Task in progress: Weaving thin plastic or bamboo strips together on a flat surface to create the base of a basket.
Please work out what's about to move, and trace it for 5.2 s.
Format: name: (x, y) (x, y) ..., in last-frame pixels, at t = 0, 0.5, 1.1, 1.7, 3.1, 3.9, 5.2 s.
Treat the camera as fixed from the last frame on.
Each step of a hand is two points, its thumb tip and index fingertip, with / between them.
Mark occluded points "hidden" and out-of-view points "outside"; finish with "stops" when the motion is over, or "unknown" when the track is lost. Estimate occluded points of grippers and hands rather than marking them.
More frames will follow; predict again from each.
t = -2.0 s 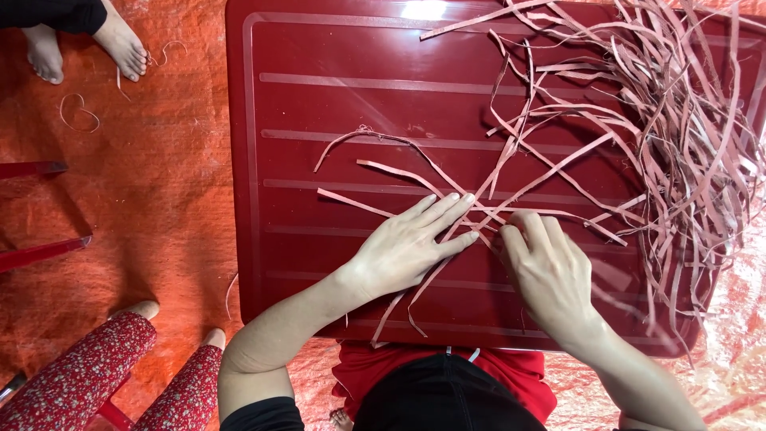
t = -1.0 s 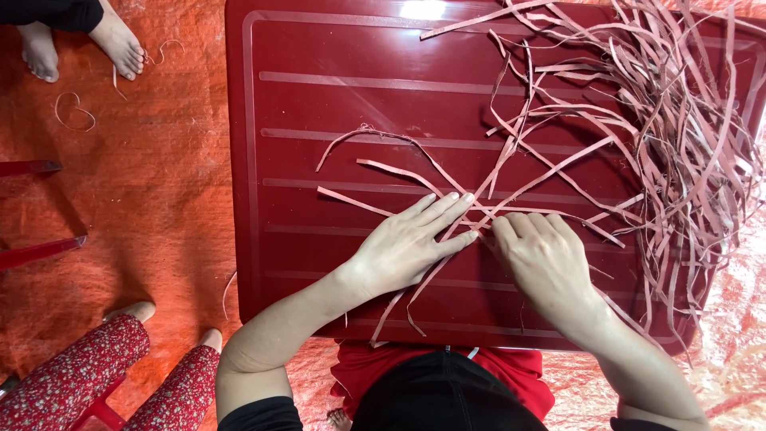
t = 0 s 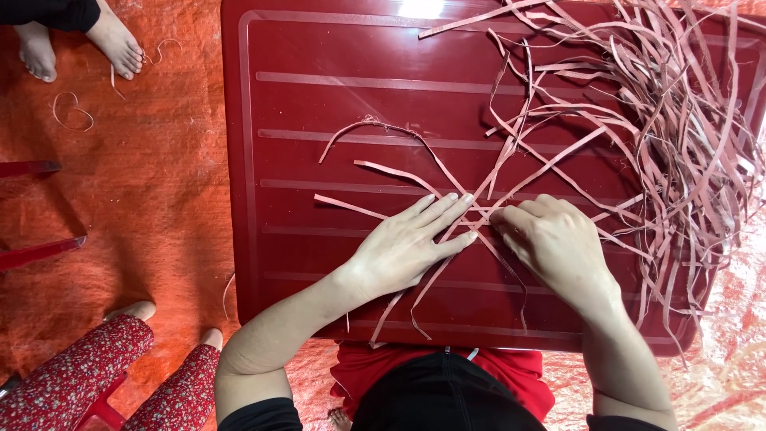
left hand: (428, 256)/(468, 237) (433, 256)/(469, 238) (434, 255)/(474, 238) (470, 230)/(473, 215) (463, 228)/(459, 205) (457, 223)/(467, 206) (478, 256)/(470, 209)
right hand: (505, 232)/(505, 225) (506, 230)/(501, 222) (515, 231)/(513, 220) (501, 237)/(510, 230) (493, 225)/(491, 206) (503, 229)/(494, 211) (492, 235)/(488, 209)

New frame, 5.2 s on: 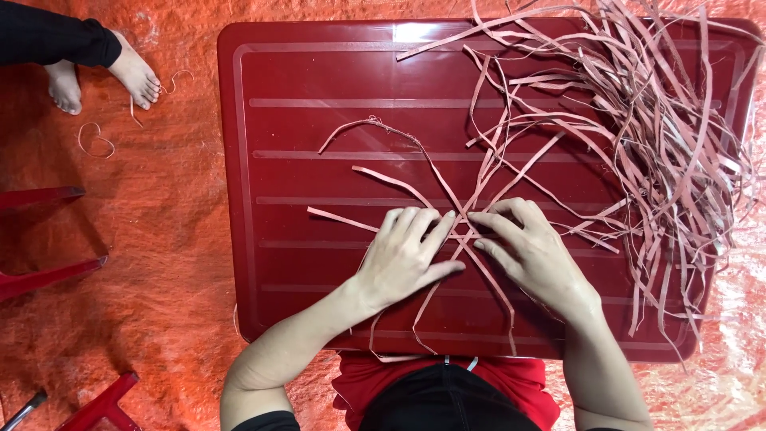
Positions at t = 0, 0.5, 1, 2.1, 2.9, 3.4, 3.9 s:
left hand: (463, 263)/(453, 218) (447, 252)/(446, 216) (435, 235)/(438, 220) (427, 235)/(439, 220) (425, 239)/(447, 221) (448, 247)/(445, 220) (447, 244)/(445, 220)

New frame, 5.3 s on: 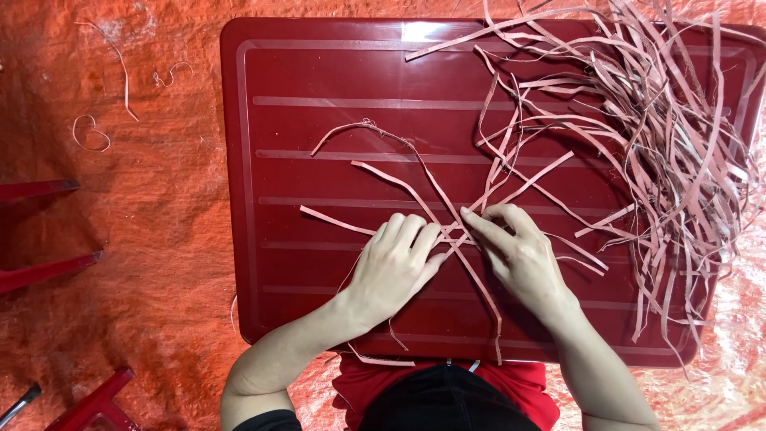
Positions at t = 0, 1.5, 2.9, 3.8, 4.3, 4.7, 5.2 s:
left hand: (440, 254)/(435, 228) (440, 229)/(457, 212) (439, 228)/(454, 212) (447, 237)/(445, 233) (444, 244)/(446, 238) (442, 237)/(442, 232) (450, 253)/(447, 228)
right hand: (481, 234)/(467, 217) (452, 245)/(475, 238) (463, 249)/(474, 232) (468, 240)/(462, 231) (467, 238)/(463, 233) (461, 242)/(461, 230) (474, 236)/(457, 217)

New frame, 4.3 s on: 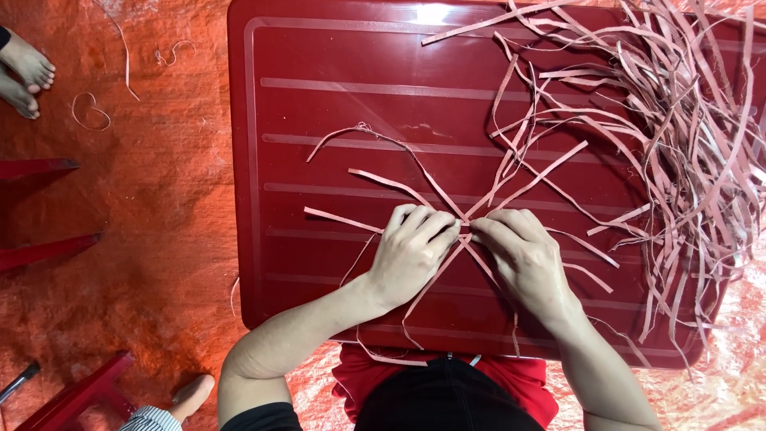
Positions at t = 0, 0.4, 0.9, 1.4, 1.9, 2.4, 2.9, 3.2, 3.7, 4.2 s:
left hand: (454, 238)/(455, 232) (452, 232)/(453, 226) (459, 248)/(457, 222) (453, 249)/(452, 226) (453, 248)/(455, 226) (448, 242)/(454, 224) (452, 246)/(448, 231) (450, 246)/(449, 231) (439, 237)/(444, 222) (452, 248)/(438, 244)
right hand: (478, 233)/(474, 228) (471, 236)/(472, 225) (485, 232)/(469, 211) stops

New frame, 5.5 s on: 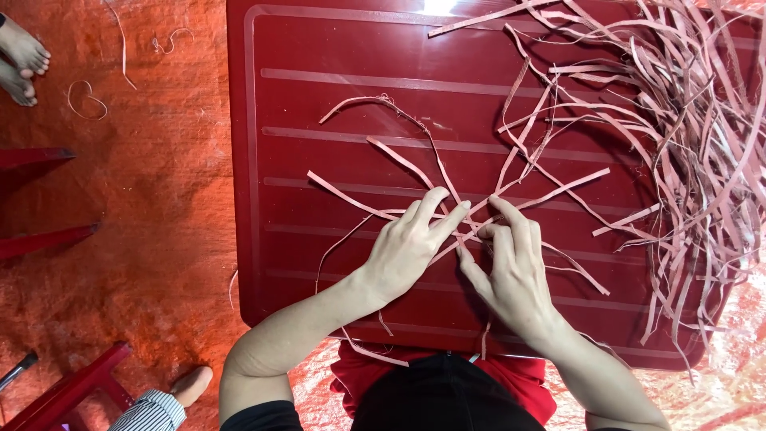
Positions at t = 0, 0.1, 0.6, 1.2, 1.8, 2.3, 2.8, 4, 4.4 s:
left hand: (440, 217)/(463, 204) (440, 218)/(465, 203) (439, 224)/(460, 207) (452, 230)/(447, 210) (459, 249)/(454, 214) (457, 252)/(449, 226) (457, 246)/(450, 235) stops
right hand: (461, 243)/(481, 234) (461, 244)/(481, 234) (464, 244)/(479, 238) (473, 244)/(485, 232) (481, 240)/(469, 212) (492, 230)/(470, 209) (487, 227)/(470, 212) stops

